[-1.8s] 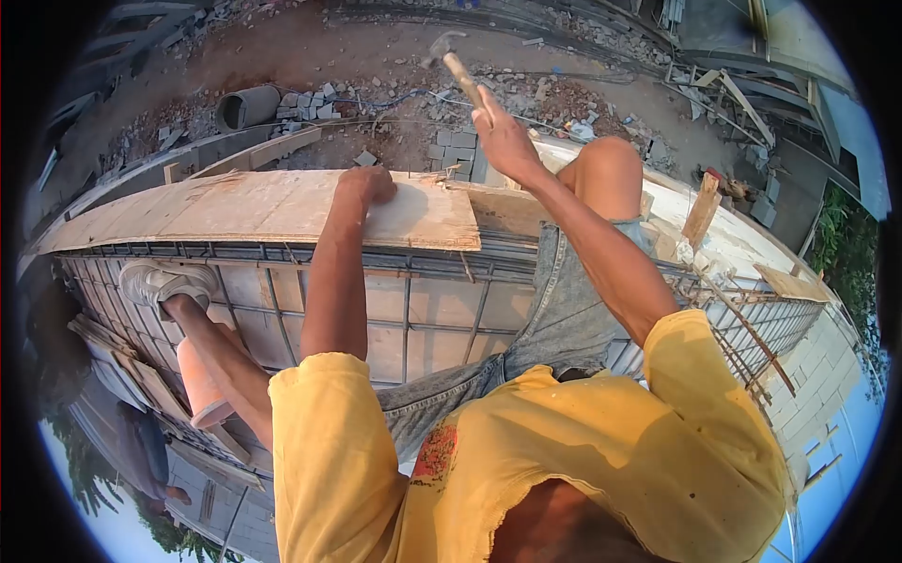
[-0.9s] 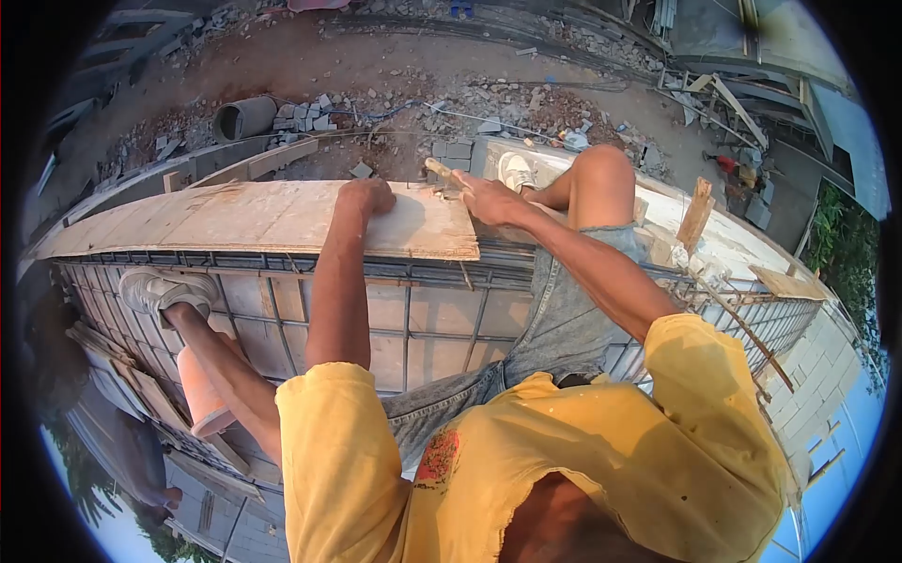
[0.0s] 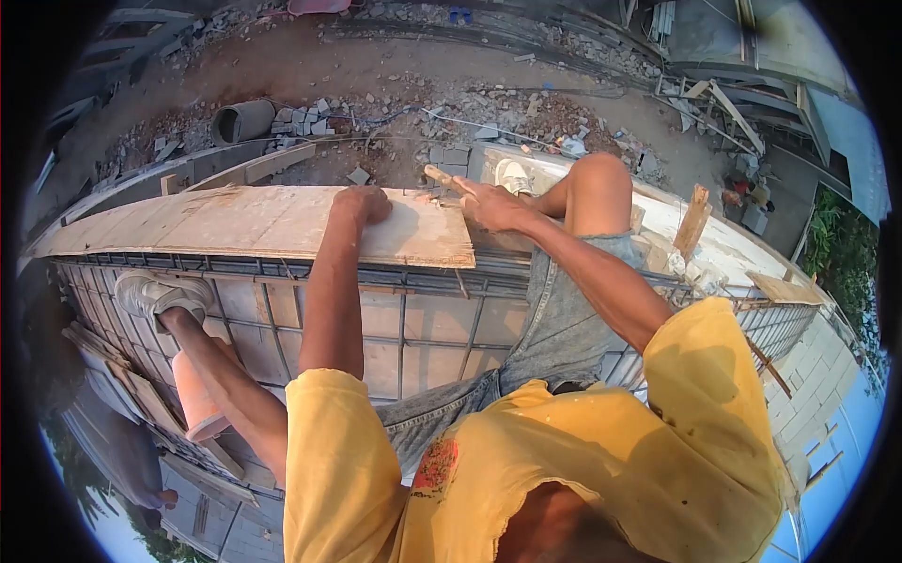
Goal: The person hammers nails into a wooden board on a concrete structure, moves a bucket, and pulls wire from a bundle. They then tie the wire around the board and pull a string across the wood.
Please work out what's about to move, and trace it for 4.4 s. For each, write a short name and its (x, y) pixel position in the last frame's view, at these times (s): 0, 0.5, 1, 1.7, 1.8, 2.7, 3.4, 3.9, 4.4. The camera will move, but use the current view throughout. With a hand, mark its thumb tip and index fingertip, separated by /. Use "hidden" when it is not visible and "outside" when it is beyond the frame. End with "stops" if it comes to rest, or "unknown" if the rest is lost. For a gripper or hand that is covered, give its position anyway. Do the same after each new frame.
claw hammer with wooden handle: (443, 177) (443, 165) (448, 75) (494, 95) (466, 129) (451, 210) (427, 174) stops
left hand: (380, 193)/(379, 192) (378, 207)/(375, 202) (382, 204)/(377, 201) (385, 206)/(378, 205) (384, 209)/(377, 207) (379, 216)/(373, 211) (377, 215)/(374, 209) (377, 219)/(374, 211) (376, 211)/(371, 203)
right hand: (461, 186)/(456, 159) (468, 179)/(459, 157) (472, 104)/(474, 81) (502, 141)/(512, 116) (491, 173)/(492, 142) (505, 228)/(472, 209) (445, 194)/(444, 179) (448, 189)/(446, 173) (455, 178)/(451, 157)

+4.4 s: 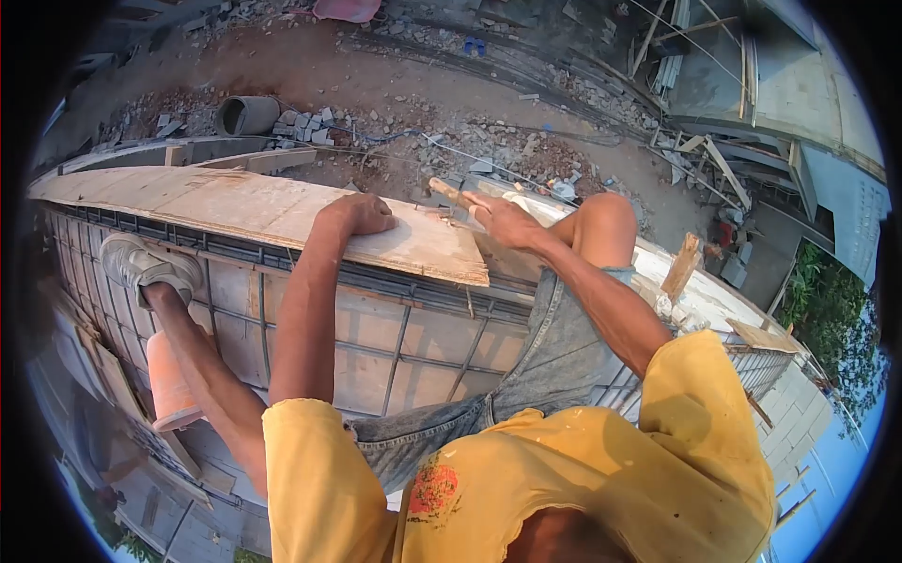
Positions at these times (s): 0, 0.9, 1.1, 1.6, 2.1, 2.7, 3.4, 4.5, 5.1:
claw hammer with wooden handle: (448, 193) (456, 200) (517, 149) (433, 360) (405, 363) (421, 364) stops
left hand: (391, 219)/(385, 212) (395, 213)/(386, 212) (387, 225)/(382, 213) (92, 348)/(74, 325) (124, 488)/(108, 483) (119, 495)/(100, 493) (106, 459)/(87, 456) (115, 474)/(97, 476) unknown
right hand: (475, 199)/(471, 178) (477, 214)/(475, 198) (540, 178)/(533, 158) (498, 380)/(468, 362) (469, 378)/(435, 366) (576, 281)/(573, 250) (610, 285)/(614, 268) (600, 279)/(597, 268) (626, 248)/(636, 218)

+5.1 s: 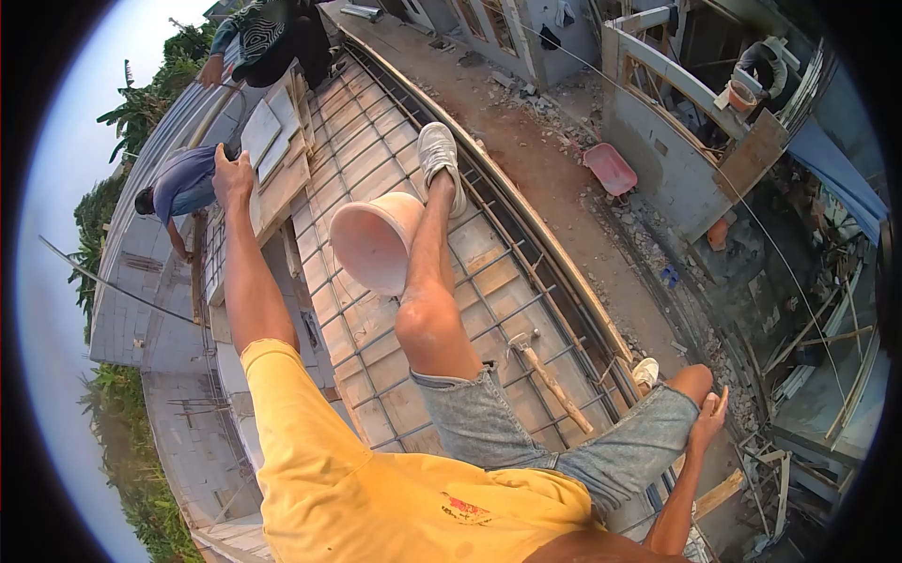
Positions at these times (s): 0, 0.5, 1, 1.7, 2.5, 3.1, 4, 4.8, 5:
bundle of thin tie wire: hidden hidden hidden (235, 86) (346, 192) (402, 158) (472, 345) (301, 433) (334, 434)
single strand of tie wire: hidden hidden hidden hidden hidden hidden hidden (546, 217) (595, 181)
left hand: (246, 152)/(219, 146) (202, 153)/(187, 179) (264, 75)/(201, 88) (182, 95)/(198, 95) (41, 261)/(44, 261) unknown
right hand: (713, 395)/(725, 386) (671, 355)/(686, 332) (662, 324)/(672, 301) (665, 349)/(673, 328) (563, 300)/(617, 198) (481, 317)/(470, 297) (502, 371)/(495, 363) (763, 115)/(707, 186) (808, 123)/(759, 157)

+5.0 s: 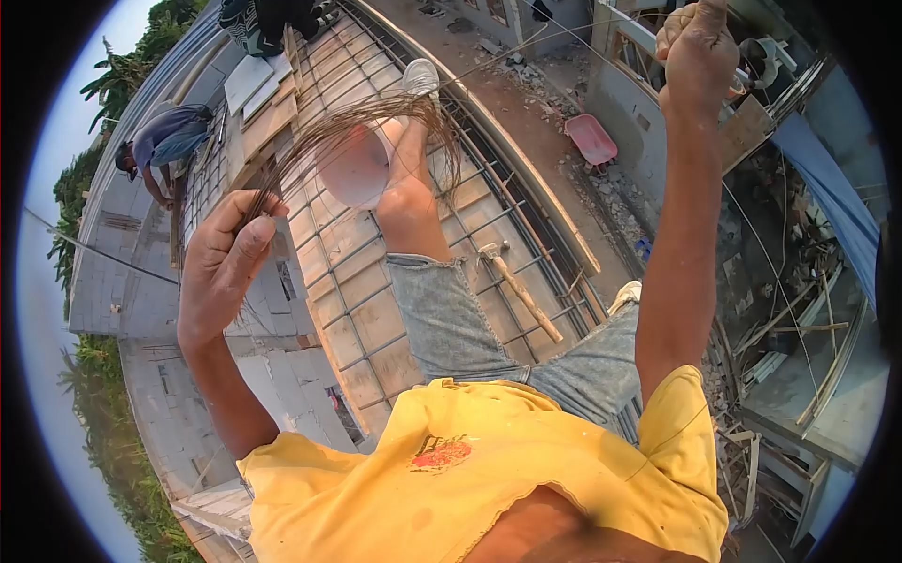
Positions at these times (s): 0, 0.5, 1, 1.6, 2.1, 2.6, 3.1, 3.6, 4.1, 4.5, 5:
bundle of thin tie wire: (321, 132) (59, 252) (349, 262) (412, 332) hidden hidden hidden hidden hidden hidden hidden
single strand of tie wire: (543, 41) (761, 202) (739, 180) (678, 167) (589, 159) (577, 196) (578, 209) (575, 171) (565, 229) stops
left hand: (261, 215)/(270, 200) (70, 263)/(72, 249) (328, 295)/(330, 291) (338, 209)/(328, 180) (507, 151)/(511, 150) (503, 198)/(504, 206) (456, 202)/(451, 206) (537, 166)/(533, 168) (573, 198)/(573, 193) (570, 207)/(570, 199) (563, 206)/(560, 210)
right hand: outside/(671, 23) (816, 184)/(799, 178) (784, 180)/(776, 170) (683, 154)/(680, 132) (647, 183)/(638, 180) (618, 209)/(615, 208) (612, 215)/(610, 218) (600, 196)/(599, 198) (573, 245)/(574, 245) (575, 255)/(572, 255) (566, 238)/(567, 241)

